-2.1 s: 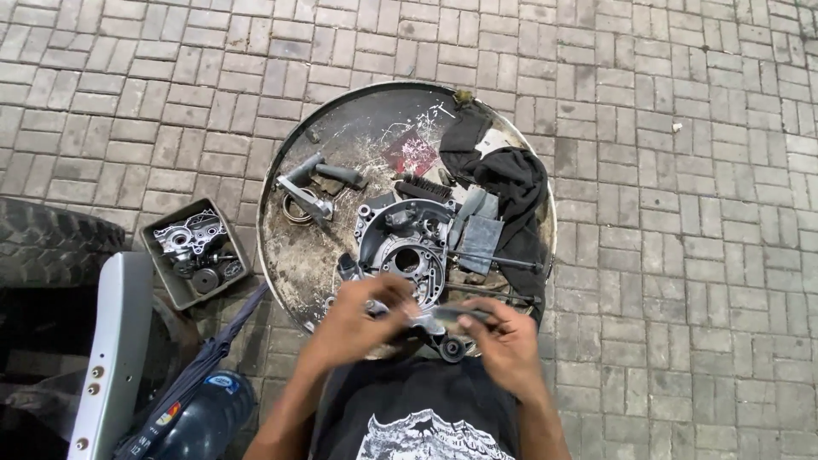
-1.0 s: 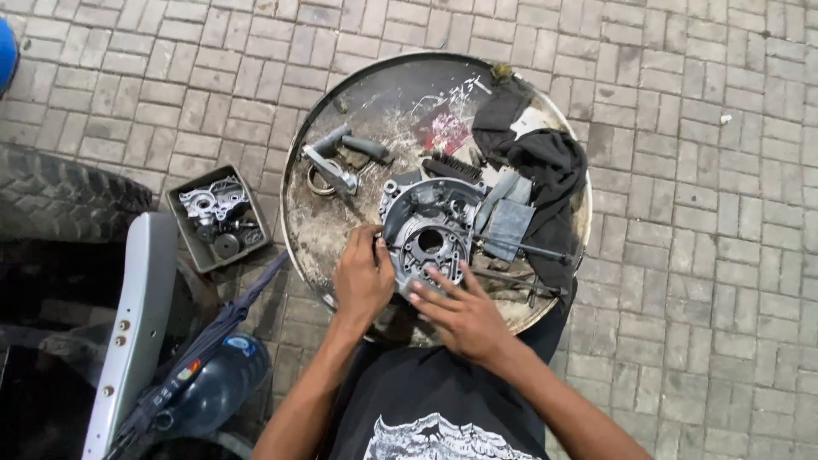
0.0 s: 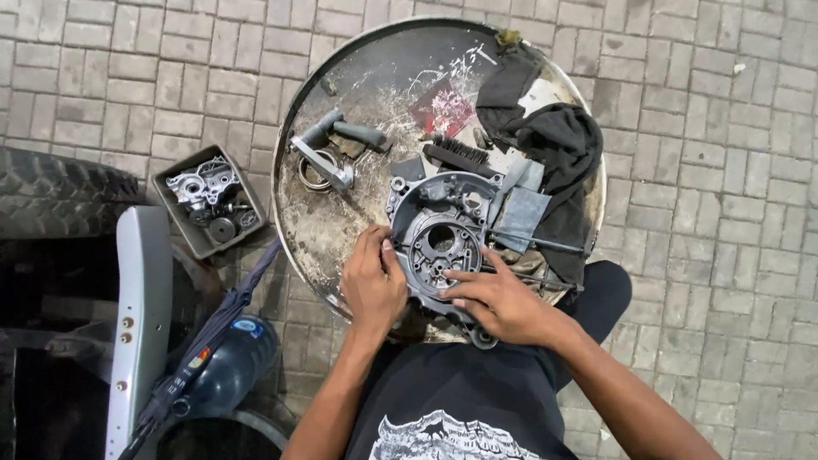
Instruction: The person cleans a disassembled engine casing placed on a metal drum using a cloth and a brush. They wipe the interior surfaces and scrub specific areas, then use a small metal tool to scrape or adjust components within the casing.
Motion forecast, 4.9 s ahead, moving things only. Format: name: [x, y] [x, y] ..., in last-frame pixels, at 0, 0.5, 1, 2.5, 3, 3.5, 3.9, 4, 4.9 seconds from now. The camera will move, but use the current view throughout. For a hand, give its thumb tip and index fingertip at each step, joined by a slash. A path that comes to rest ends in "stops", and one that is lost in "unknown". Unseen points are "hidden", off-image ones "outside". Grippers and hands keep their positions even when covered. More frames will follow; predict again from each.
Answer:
small folded piece of dark sandpaper: hidden [445, 266] [472, 271] [445, 280] [451, 274] [446, 274] [441, 292] [438, 289] [452, 281]
left hand: [387, 246]/[393, 238] [446, 279]/[445, 257] [422, 271]/[425, 275] [439, 280]/[444, 274] [439, 278]/[442, 274] [437, 277]/[441, 266] [415, 272]/[425, 259] [410, 274]/[419, 262] [403, 247]/[402, 244]
right hand: [455, 301]/[442, 298] [464, 277]/[459, 267] [479, 277]/[484, 278] [452, 297]/[452, 273] [455, 281]/[449, 266] [450, 297]/[447, 275] [461, 293]/[454, 287] [458, 289]/[450, 283] [465, 297]/[447, 272]

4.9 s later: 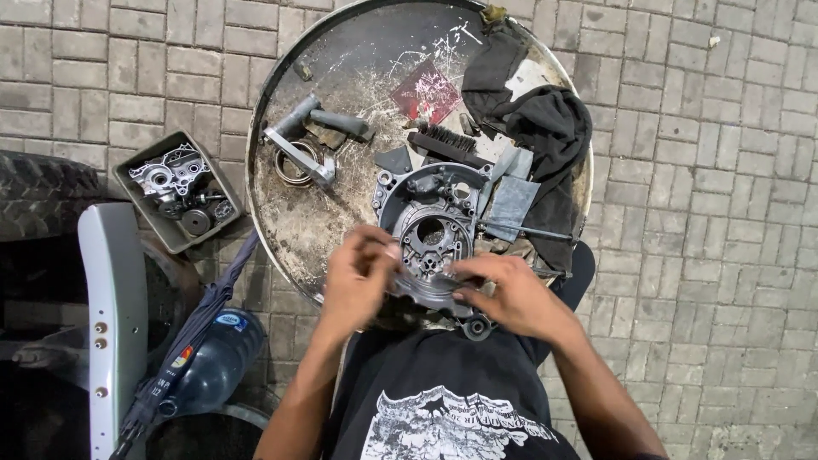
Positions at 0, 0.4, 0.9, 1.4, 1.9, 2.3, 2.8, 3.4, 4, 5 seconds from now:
small folded piece of dark sandpaper: [447, 281] [453, 290] [443, 283] [429, 278] [448, 282] [433, 275] [400, 249] [428, 270] [419, 256] [401, 245]
left hand: [395, 248]/[394, 244] [375, 227]/[365, 209] [368, 227]/[367, 209] [368, 228]/[368, 212] [368, 228]/[370, 213] [367, 226]/[368, 212] [367, 220]/[358, 208] [366, 219]/[359, 211] [363, 221]/[359, 217] [357, 226]/[364, 221]
right hand: [461, 296]/[442, 271] [446, 299]/[447, 301] [437, 292]/[436, 295] [420, 290]/[418, 292] [434, 297]/[435, 297] [412, 288]/[413, 287] [389, 262]/[390, 259] [408, 278]/[407, 275] [407, 261]/[403, 258] [391, 253]/[386, 246]

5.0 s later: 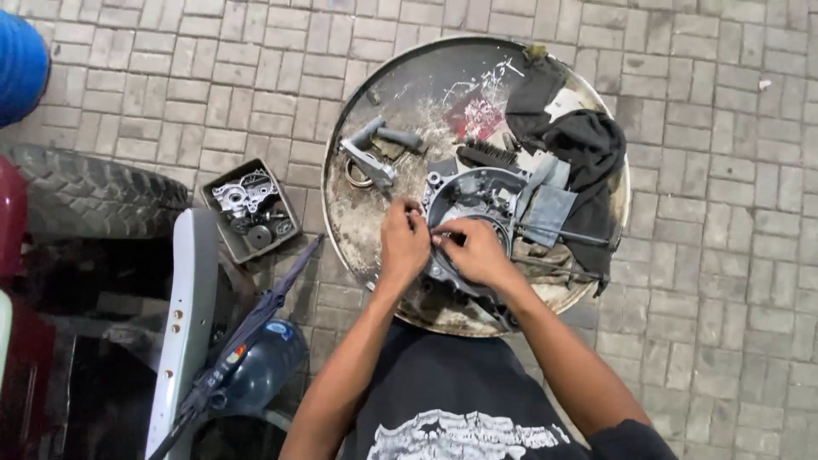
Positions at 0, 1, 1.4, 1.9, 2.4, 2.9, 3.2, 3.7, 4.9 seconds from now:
small folded piece of dark sandpaper: [447, 238] [442, 231] [454, 243] [454, 246] [459, 249] [462, 254] [455, 247] [454, 242] [442, 242]
right hand: [438, 244]/[434, 239] [434, 231]/[431, 228] [451, 256]/[446, 254] [458, 249]/[448, 256] [459, 254]/[451, 263] [459, 261]/[452, 267] [448, 252]/[442, 256] [450, 246]/[447, 251] [438, 241]/[436, 240]

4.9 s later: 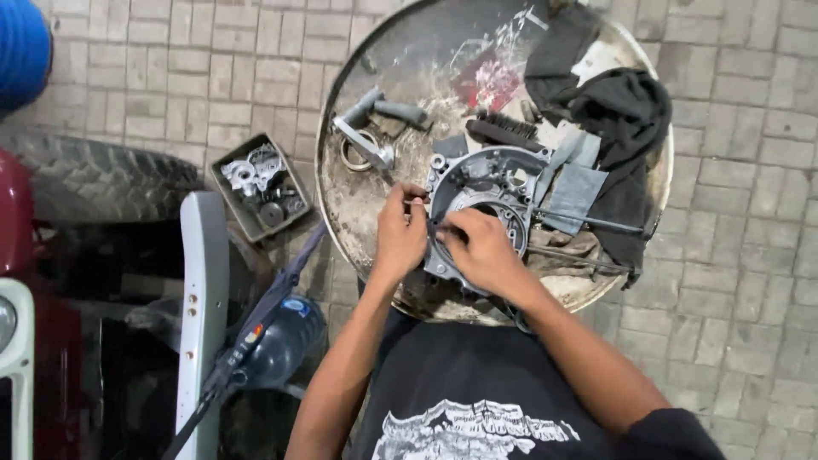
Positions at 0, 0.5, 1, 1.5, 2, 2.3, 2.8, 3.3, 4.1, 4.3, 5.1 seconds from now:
small folded piece of dark sandpaper: [450, 233] [451, 222] [465, 240] [440, 241] [440, 255] [438, 255] [435, 254] [433, 251] [460, 247] [440, 238] [455, 237]
left hand: [414, 196]/[423, 192] [413, 195]/[420, 191] [413, 196]/[420, 194] [388, 196]/[406, 198] [387, 195]/[406, 198] [387, 198]/[404, 203] [405, 216]/[411, 212] [411, 216]/[416, 215] [405, 213]/[416, 217] [412, 215]/[420, 214] [446, 190]/[437, 184]
right hand: [445, 232]/[443, 230] [438, 227]/[439, 226] [451, 242]/[449, 243] [427, 248]/[426, 243] [441, 259]/[438, 264] [427, 251]/[420, 251] [432, 258]/[431, 262] [434, 256]/[436, 263] [457, 256]/[456, 259] [437, 243]/[438, 242] [301, 439]/[300, 418]

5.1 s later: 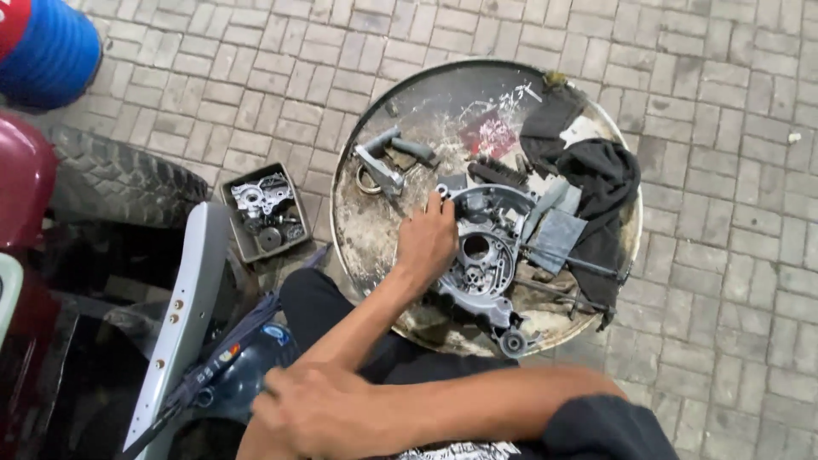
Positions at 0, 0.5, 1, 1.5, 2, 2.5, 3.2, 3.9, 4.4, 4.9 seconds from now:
small folded piece of dark sandpaper: [453, 255] [460, 257] [443, 272] [434, 278] [428, 272] [499, 288] [454, 287] [456, 291] stops
left hand: [449, 215]/[442, 210] [409, 226]/[417, 224] [421, 228]/[423, 240] [417, 223]/[421, 242] stops
right hand: [286, 421]/[287, 403] [453, 262]/[451, 256] [437, 276]/[438, 277] [436, 282]/[436, 285] [428, 273]/[426, 276] [484, 290]/[480, 289] [449, 287]/[444, 284] [452, 291]/[445, 288] stops

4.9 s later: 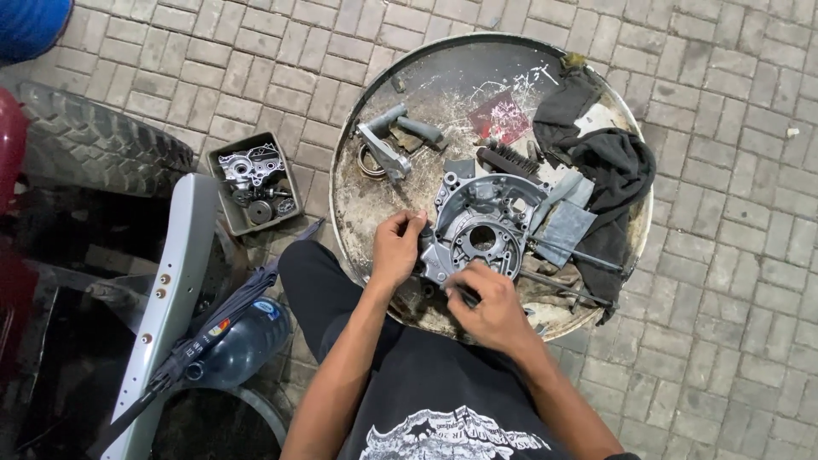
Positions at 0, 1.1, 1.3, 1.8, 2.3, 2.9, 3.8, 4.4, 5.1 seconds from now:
small folded piece of dark sandpaper: [460, 291] [455, 285] [453, 285] [469, 301] [468, 297] [515, 283] [478, 267] [450, 242] [465, 243]
left hand: [420, 214]/[423, 235] [419, 216]/[423, 231] [420, 216]/[423, 231] [397, 224]/[411, 241] [422, 226]/[424, 229] [427, 216]/[431, 228] stops
right hand: [450, 289]/[448, 287] [445, 283]/[443, 281] [444, 282]/[441, 280] [458, 302]/[456, 298] [458, 294]/[456, 293] [499, 287]/[494, 285] [472, 270]/[467, 280] [443, 249]/[450, 257] [456, 249]/[455, 248]

